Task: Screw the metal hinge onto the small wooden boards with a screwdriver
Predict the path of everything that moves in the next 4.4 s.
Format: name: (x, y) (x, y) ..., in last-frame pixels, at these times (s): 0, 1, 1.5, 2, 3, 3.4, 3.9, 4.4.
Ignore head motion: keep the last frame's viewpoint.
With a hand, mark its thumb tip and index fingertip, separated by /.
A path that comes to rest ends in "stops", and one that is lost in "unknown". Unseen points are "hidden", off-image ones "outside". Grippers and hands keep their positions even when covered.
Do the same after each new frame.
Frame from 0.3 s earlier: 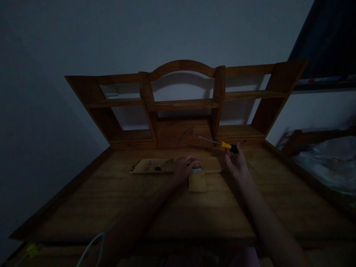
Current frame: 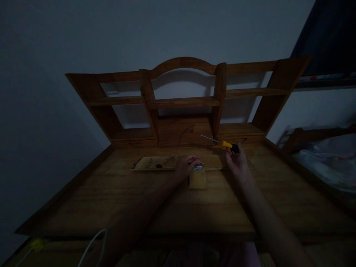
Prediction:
yellow and black screwdriver: (225, 144) (220, 138) (221, 143) (219, 144) (220, 144) (220, 144) (220, 144) (219, 142)
right hand: (239, 144)/(234, 145) (234, 143)/(224, 141) (233, 147)/(225, 145) (231, 148)/(224, 146) (233, 148)/(229, 145) (232, 148)/(228, 145) (232, 148)/(229, 145) (228, 145)/(228, 143)

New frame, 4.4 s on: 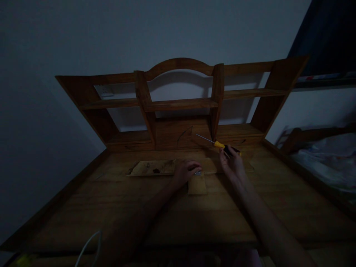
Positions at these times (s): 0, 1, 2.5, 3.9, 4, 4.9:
yellow and black screwdriver: (218, 145) (202, 140) (199, 140) (202, 143) stops
right hand: (228, 148)/(227, 146) (195, 136)/(201, 129) (188, 134)/(198, 124) (199, 132)/(199, 128) (199, 131)/(199, 128) (195, 129)/(200, 129)

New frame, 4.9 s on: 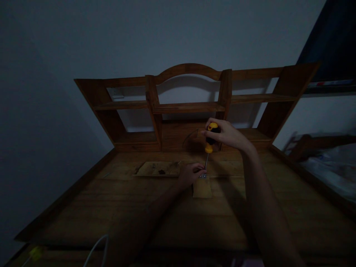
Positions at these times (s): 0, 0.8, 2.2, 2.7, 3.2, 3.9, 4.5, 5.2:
left hand: (206, 171)/(206, 170) (207, 172)/(206, 170) (215, 148)/(211, 144) (213, 149)/(209, 144) (205, 162)/(204, 157) (206, 166)/(207, 164) (208, 168)/(209, 165) (206, 167)/(210, 168)

